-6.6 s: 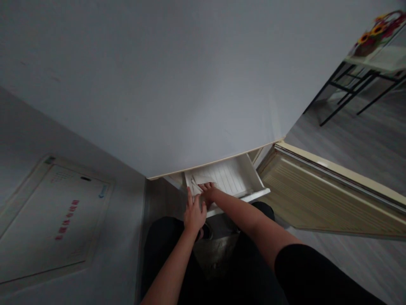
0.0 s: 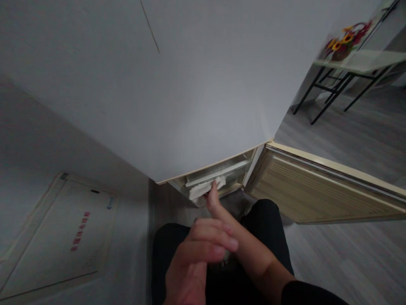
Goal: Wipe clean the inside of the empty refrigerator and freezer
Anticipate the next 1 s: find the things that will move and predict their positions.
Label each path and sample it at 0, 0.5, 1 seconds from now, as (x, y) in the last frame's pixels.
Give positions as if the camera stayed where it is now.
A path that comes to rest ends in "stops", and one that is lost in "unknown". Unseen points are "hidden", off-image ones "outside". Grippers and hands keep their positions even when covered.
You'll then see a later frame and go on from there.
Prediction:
white wiping cloth: hidden (220, 177) (231, 185)

